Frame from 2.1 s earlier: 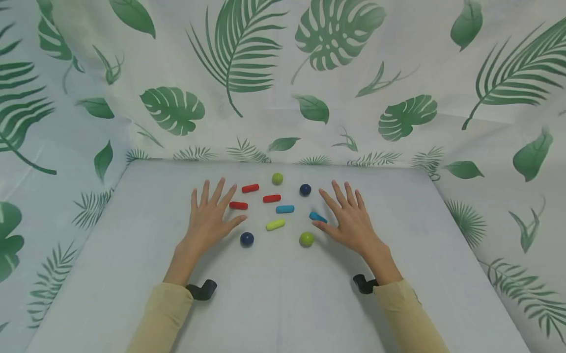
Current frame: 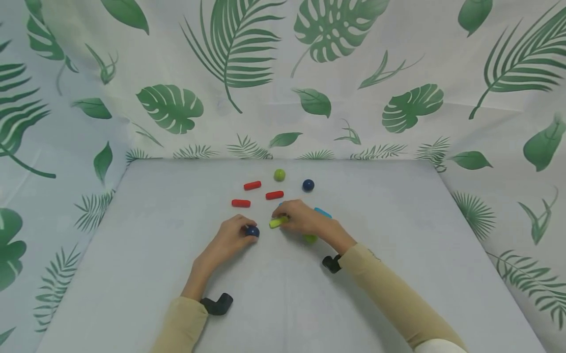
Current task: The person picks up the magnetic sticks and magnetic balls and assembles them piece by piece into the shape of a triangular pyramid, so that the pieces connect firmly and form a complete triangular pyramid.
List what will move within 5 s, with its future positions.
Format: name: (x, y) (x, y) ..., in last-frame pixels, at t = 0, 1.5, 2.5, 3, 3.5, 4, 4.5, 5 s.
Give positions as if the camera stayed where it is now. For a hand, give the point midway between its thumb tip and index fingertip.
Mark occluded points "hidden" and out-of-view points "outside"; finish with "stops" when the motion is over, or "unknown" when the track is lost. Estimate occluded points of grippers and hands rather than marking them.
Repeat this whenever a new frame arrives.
yellow magnetic stick: (279, 223) (268, 228) (271, 230) stops
green magnetic ball: (310, 238) (310, 238) (310, 238) (310, 235) (305, 230) (295, 228) (287, 230) (286, 238)
right hand: (285, 222) (283, 224) (315, 229) (316, 235) (310, 232) (300, 229) (294, 229) (294, 237)

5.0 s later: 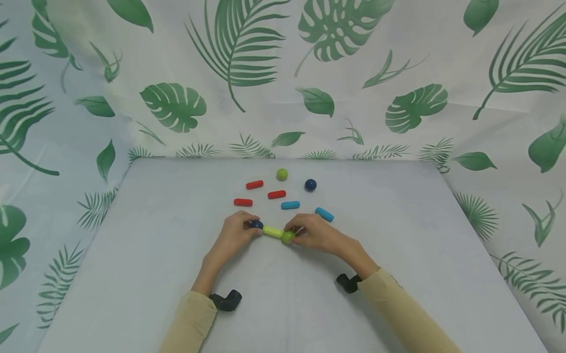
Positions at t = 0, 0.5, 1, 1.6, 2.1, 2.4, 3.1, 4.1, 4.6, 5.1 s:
green magnetic ball: (288, 237) (279, 252) stops
light blue magnetic stick: (290, 205) (290, 205) (290, 205) (289, 205) (291, 205) (290, 206) (281, 216) (276, 221) stops
right hand: (296, 237) (289, 250) (293, 238) (299, 215) (298, 206) (299, 207) (291, 216) (292, 218) (308, 203) (321, 189)

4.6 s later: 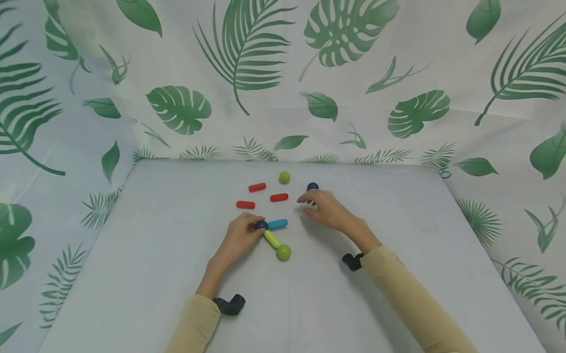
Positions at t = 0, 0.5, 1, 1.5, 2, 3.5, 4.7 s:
green magnetic ball: (283, 253) (283, 253) (283, 253) (283, 253) (283, 253) (288, 249) (297, 239)
dark blue magnetic ball: (312, 187) (313, 189) (312, 188) (312, 190) (309, 199) (288, 214) (283, 209)
right hand: (310, 207) (323, 192) (322, 186) (320, 189) (317, 199) (318, 208) (328, 215)

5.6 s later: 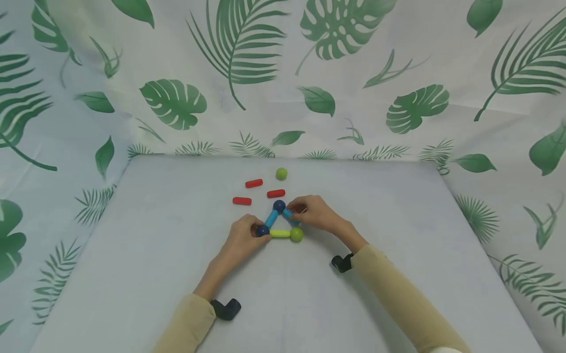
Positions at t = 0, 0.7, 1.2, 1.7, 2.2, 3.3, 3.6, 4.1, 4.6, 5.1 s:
red magnetic stick: (241, 201) (241, 201) (241, 201) (243, 201) (246, 202) (264, 210) (267, 215) (269, 217) stops
left hand: (276, 232) (278, 232) (273, 225) (256, 200) (258, 202) (276, 211) (279, 215) (282, 216) (280, 210) (264, 189)
right hand: (298, 212) (299, 216) (300, 223) stops

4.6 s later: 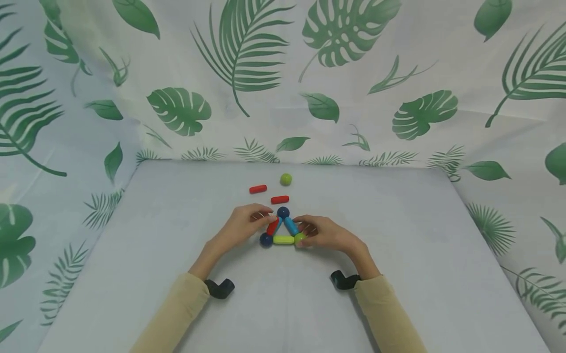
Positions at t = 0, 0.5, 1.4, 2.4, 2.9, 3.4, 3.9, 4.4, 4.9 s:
red magnetic stick: (258, 189) (258, 189) (262, 186) (282, 203) (283, 210) stops
left hand: (283, 217) (268, 195) (274, 188) (294, 205) (293, 211) (285, 210) (279, 230) (279, 239) (280, 238)
right hand: (305, 233) (305, 234) (304, 234) (304, 234) (304, 234) (304, 234) (304, 234) (307, 214) (292, 196)

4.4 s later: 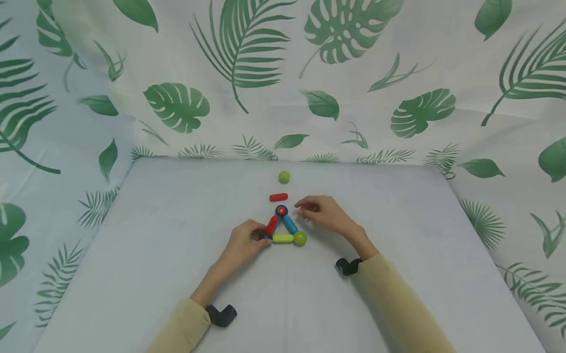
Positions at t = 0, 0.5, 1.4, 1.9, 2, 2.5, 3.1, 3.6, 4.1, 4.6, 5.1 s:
red magnetic stick: (279, 197) (278, 197) (291, 197) (299, 208) (299, 210) (295, 224) (291, 226) stops
right hand: (307, 211) (291, 193) (298, 196) (307, 209) (308, 212) (303, 224) (300, 227) (304, 210) (303, 186) (295, 174) (291, 180)

